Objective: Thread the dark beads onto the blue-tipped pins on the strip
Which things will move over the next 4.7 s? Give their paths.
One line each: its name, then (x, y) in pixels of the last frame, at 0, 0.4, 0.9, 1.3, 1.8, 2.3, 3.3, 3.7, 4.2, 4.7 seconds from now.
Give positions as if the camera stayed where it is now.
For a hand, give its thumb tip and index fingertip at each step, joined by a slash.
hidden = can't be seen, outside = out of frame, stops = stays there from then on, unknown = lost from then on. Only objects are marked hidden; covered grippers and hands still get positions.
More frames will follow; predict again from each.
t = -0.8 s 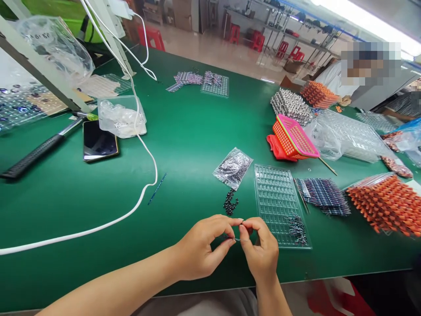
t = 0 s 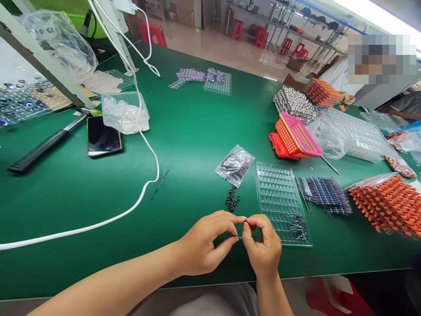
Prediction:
thin blue-tipped pin strip: (239, 237) (237, 235) (238, 230) (238, 225) (237, 220) (237, 221) (237, 221) (237, 221) (231, 226) (229, 229)
left hand: (233, 240)/(238, 241) (234, 238)/(236, 239) (235, 235)/(234, 237) (237, 232)/(233, 233) (238, 221)/(231, 220) (238, 223)/(233, 223) (237, 223)/(233, 224) (237, 223)/(233, 224) (236, 226)/(230, 227) (236, 230)/(230, 231)
right hand: (248, 225)/(247, 226) (247, 224)/(247, 224) (247, 225)/(247, 220) (246, 224)/(244, 219) (245, 228)/(244, 227) (244, 228)/(243, 228) (244, 228)/(242, 228) (243, 228)/(242, 228) (241, 233)/(240, 232) (240, 234)/(239, 234)

